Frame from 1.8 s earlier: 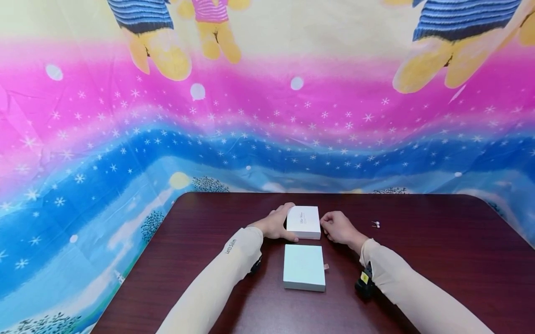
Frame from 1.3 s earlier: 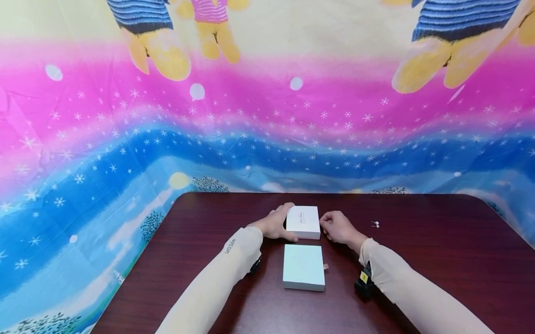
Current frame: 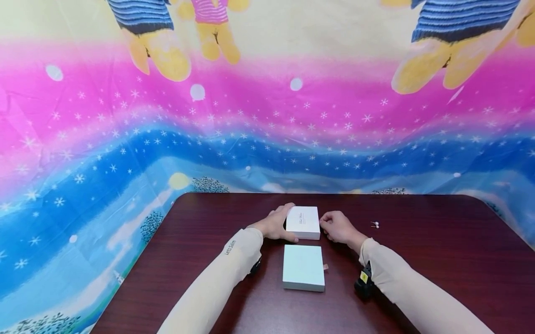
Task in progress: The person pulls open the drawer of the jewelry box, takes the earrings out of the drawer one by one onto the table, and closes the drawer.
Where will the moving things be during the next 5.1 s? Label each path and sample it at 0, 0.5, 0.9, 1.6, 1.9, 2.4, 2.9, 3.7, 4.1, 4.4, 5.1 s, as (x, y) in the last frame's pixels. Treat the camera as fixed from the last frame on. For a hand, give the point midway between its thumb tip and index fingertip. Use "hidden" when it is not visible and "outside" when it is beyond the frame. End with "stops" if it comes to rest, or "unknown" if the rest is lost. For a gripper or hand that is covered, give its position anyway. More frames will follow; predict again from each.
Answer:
left hand: (300, 221) (300, 220) (300, 219) (294, 213) (291, 213) (289, 215) (287, 222) (289, 234) (291, 242) (293, 249) (295, 262)
right hand: (322, 225) (324, 224) (328, 224) (335, 222) (337, 224) (340, 230) (341, 238) (340, 250) (339, 256) (336, 260) (332, 265)

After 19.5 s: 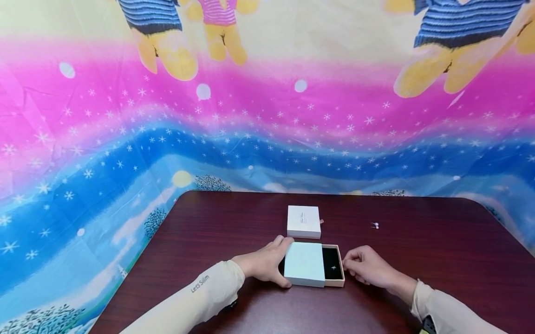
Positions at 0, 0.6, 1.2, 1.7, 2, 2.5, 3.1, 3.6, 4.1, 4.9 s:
drawer of the mint green jewelry box: (333, 265) (333, 265) (335, 265) (337, 264) (337, 264) (338, 265) (341, 265) (343, 265) (345, 264) (352, 263)
right hand: (346, 269) (348, 269) (352, 269) (354, 269) (355, 269) (357, 268) (361, 268) (365, 268) (369, 267) (377, 268)

